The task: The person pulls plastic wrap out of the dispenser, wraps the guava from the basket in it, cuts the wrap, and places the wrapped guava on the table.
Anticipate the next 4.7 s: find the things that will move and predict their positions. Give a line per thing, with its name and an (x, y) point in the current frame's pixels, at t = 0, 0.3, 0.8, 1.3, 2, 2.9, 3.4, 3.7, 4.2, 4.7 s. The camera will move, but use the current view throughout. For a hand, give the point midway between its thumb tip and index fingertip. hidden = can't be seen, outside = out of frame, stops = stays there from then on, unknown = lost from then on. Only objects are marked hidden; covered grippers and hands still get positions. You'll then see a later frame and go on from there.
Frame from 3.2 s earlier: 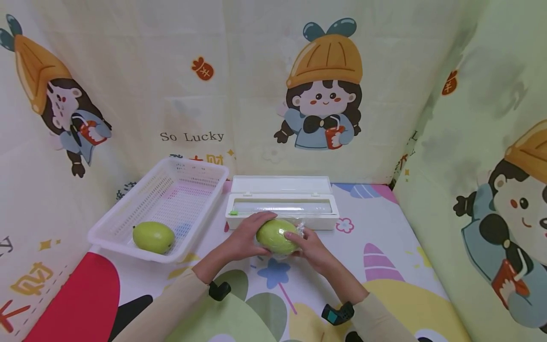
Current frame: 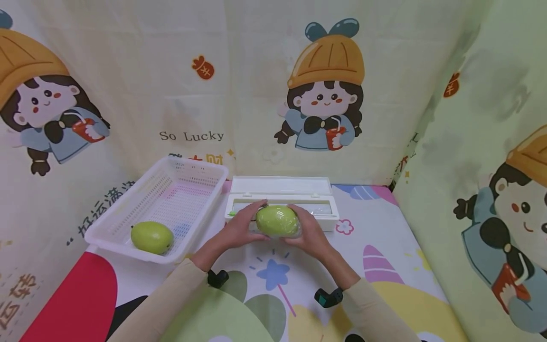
green guava in clear plastic wrap: (277, 220) (277, 218) (278, 211) (280, 207) (280, 203) (284, 198) (283, 198) (276, 204) (280, 207) (282, 214)
left hand: (267, 222) (266, 219) (267, 213) (268, 208) (269, 204) (270, 198) (270, 204) (270, 206) (269, 208) (274, 211)
right hand: (285, 224) (285, 222) (285, 215) (288, 209) (290, 205) (295, 202) (295, 203) (290, 210) (290, 208) (286, 215)

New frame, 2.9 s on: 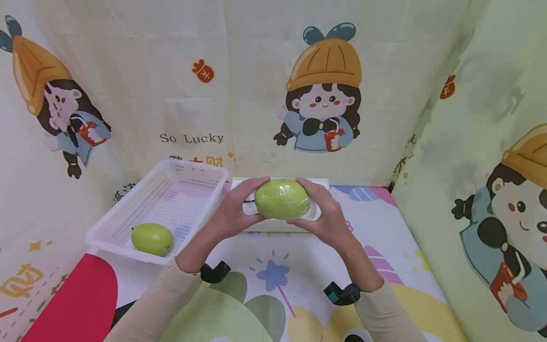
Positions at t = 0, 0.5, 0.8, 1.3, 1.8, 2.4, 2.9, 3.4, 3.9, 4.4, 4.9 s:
green guava in clear plastic wrap: (282, 199) (282, 199) (275, 205) (279, 207) (281, 214) stops
left hand: (269, 199) (268, 205) (269, 206) (267, 208) (273, 211) (272, 216) (271, 220) (271, 222) (266, 218) (268, 221) (268, 216)
right hand: (293, 202) (293, 204) (289, 210) (289, 209) (284, 215) (283, 215) (282, 217) (281, 222) (284, 221) (284, 220) (285, 216)

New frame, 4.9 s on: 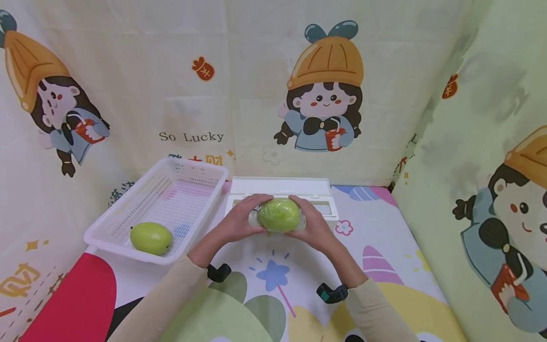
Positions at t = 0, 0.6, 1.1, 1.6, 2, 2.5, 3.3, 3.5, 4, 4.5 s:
green guava in clear plastic wrap: (279, 215) (281, 209) (284, 206) (284, 202) (287, 199) (288, 197) (284, 204) (286, 207) (281, 213) (281, 216)
left hand: (269, 216) (271, 210) (272, 207) (272, 203) (274, 200) (275, 201) (274, 206) (275, 208) (277, 214) (274, 218)
right hand: (286, 216) (290, 210) (292, 207) (294, 203) (297, 200) (298, 199) (294, 206) (291, 207) (287, 216) (285, 216)

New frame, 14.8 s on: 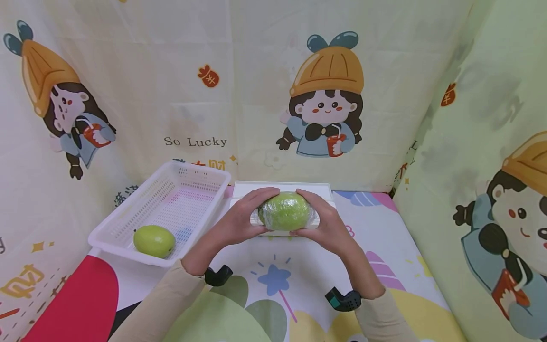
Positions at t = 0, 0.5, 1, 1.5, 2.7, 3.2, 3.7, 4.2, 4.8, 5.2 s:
green guava in clear plastic wrap: (285, 211) (286, 209) (285, 212) (285, 217) (283, 222) (283, 223) (280, 222) (281, 226) (281, 225) (281, 221)
left hand: (275, 212) (276, 211) (275, 215) (277, 221) (277, 225) (277, 224) (275, 223) (273, 227) (273, 227) (273, 223)
right hand: (293, 213) (295, 213) (294, 215) (293, 216) (288, 223) (287, 225) (285, 226) (286, 229) (287, 228) (287, 224)

